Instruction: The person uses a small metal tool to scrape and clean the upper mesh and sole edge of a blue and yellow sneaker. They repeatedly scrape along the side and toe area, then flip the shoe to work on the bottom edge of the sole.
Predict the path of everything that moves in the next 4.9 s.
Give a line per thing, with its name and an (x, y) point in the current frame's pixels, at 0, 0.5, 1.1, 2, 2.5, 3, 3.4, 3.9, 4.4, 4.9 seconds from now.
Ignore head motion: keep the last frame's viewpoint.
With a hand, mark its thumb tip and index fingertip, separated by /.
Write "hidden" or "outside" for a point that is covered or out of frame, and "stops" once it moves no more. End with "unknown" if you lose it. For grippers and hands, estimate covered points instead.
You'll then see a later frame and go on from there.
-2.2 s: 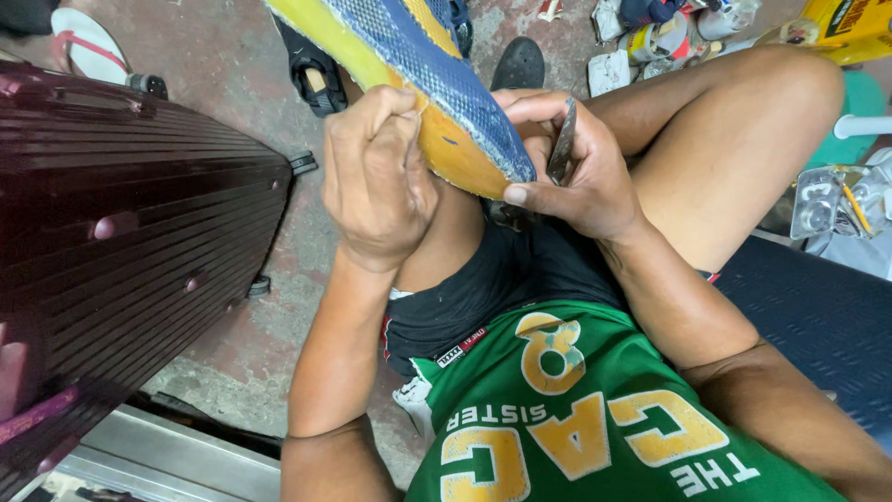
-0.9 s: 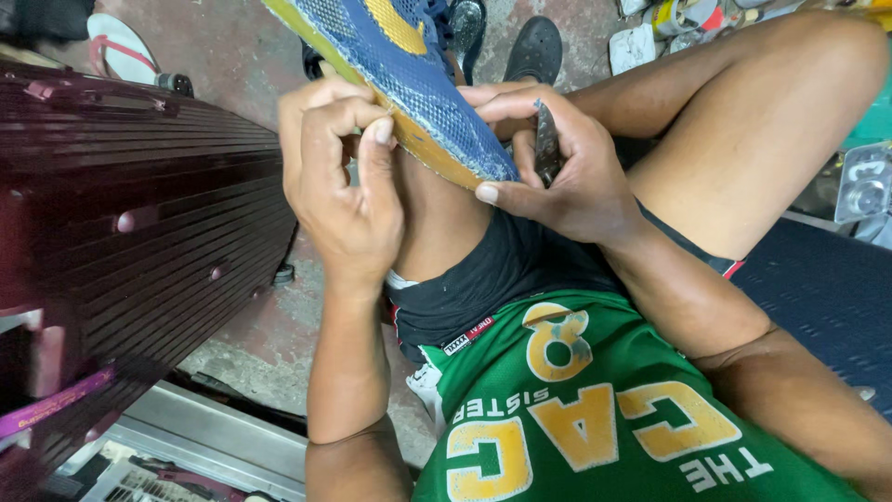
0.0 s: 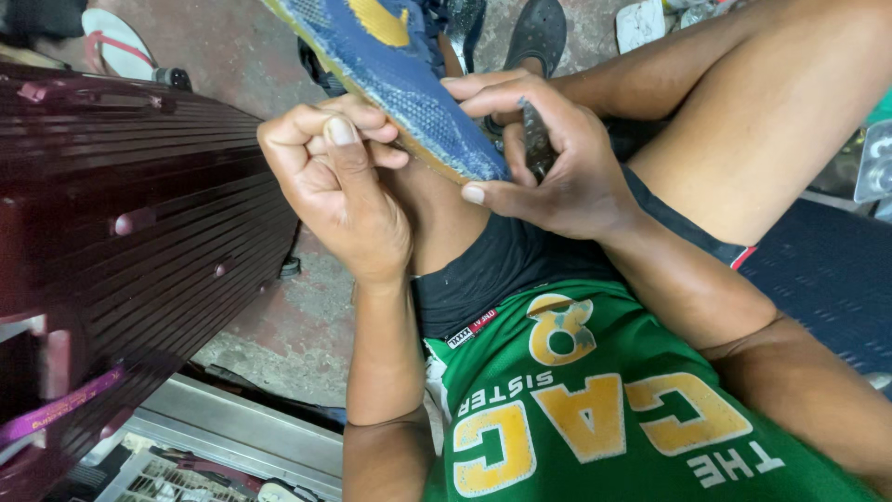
blue and yellow sneaker: (383, 63) (384, 76) (384, 79) (391, 75) (387, 81) (380, 75) (391, 79) (378, 80) (400, 95) (349, 92)
small metal scraping blade: (537, 141) (538, 141) (540, 129) (541, 121) (529, 133) (532, 129) (534, 118) (502, 130) (533, 146) (590, 166)
left hand: (339, 123)/(339, 126) (338, 132)/(342, 128) (385, 128)/(370, 123) (363, 135)/(344, 109) (389, 147)/(378, 146) (382, 153)/(382, 154) (378, 143)/(373, 147) (130, 202)/(64, 140) (353, 83)/(391, 77) (327, 138)/(364, 107)
right hand: (470, 190)/(468, 117) (472, 200)/(471, 124) (475, 186)/(476, 121) (475, 181)/(477, 120) (466, 190)/(466, 124) (467, 186)/(468, 120) (468, 177)/(475, 116) (461, 185)/(456, 113) (490, 179)/(496, 104) (478, 206)/(527, 165)

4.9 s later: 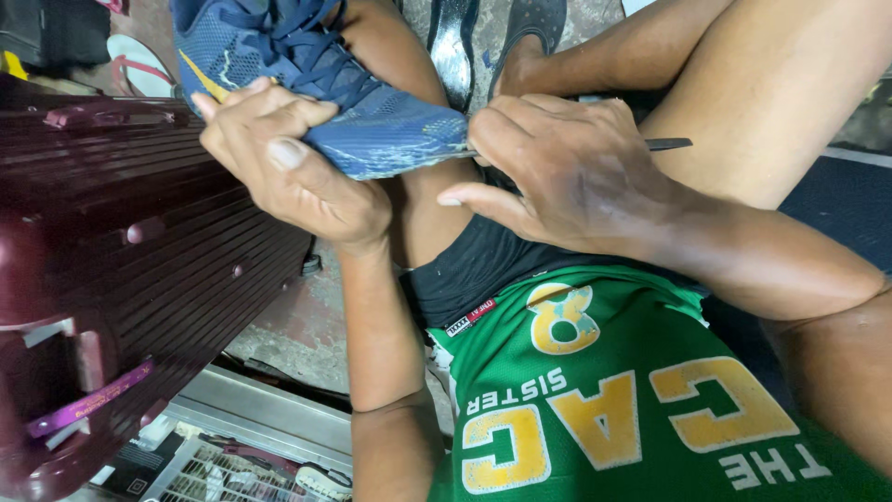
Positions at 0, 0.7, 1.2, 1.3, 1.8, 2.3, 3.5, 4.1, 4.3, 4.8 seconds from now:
blue and yellow sneaker: (307, 95) (313, 81) (318, 84) (318, 82) (325, 78) (321, 78) (314, 86) (323, 89) stops
small metal scraping blade: (564, 148) (566, 113) (567, 112) (570, 109) (548, 106) (587, 103) (490, 123) (489, 115) (486, 120) (485, 127)
left hand: (285, 143)/(329, 108) (461, 146)/(366, 103) (469, 135)/(375, 102) (467, 134)/(374, 101) (458, 126)/(363, 92) (464, 131)/(370, 97) (433, 129)/(420, 124) (397, 163)/(394, 166) (413, 173)/(399, 172) (399, 173)/(390, 177)
right hand: (454, 198)/(499, 152) (466, 140)/(506, 118) (464, 131)/(514, 113) (463, 129)/(513, 110) (461, 134)/(507, 101) (463, 133)/(515, 109) (469, 144)/(500, 120) (438, 156)/(426, 99) (438, 164)/(427, 108) (438, 165)/(426, 113)

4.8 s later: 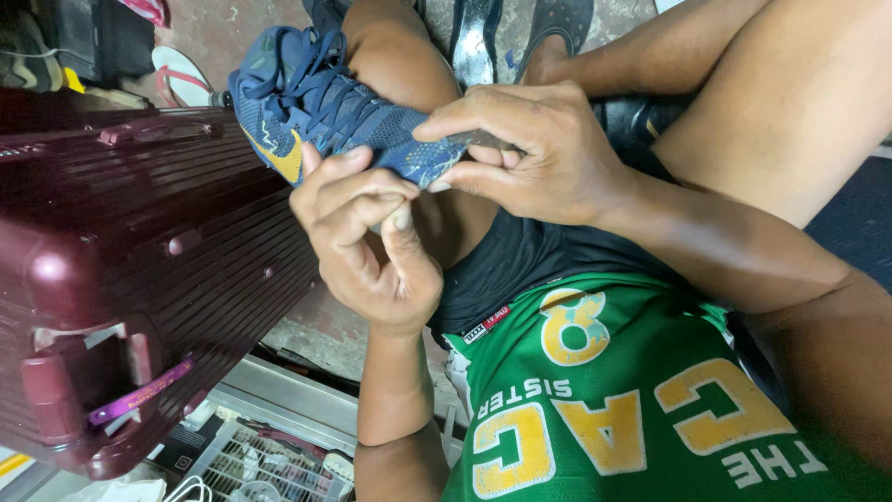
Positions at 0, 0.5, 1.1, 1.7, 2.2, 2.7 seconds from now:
small metal scraping blade: (488, 142) (488, 144) (483, 146) (473, 153) (485, 147) (483, 143)
left hand: (400, 194)/(392, 198) (404, 201)/(392, 205) (364, 218)/(345, 222) (369, 241)/(344, 232) (312, 243)/(304, 235) (303, 263)/(297, 264)

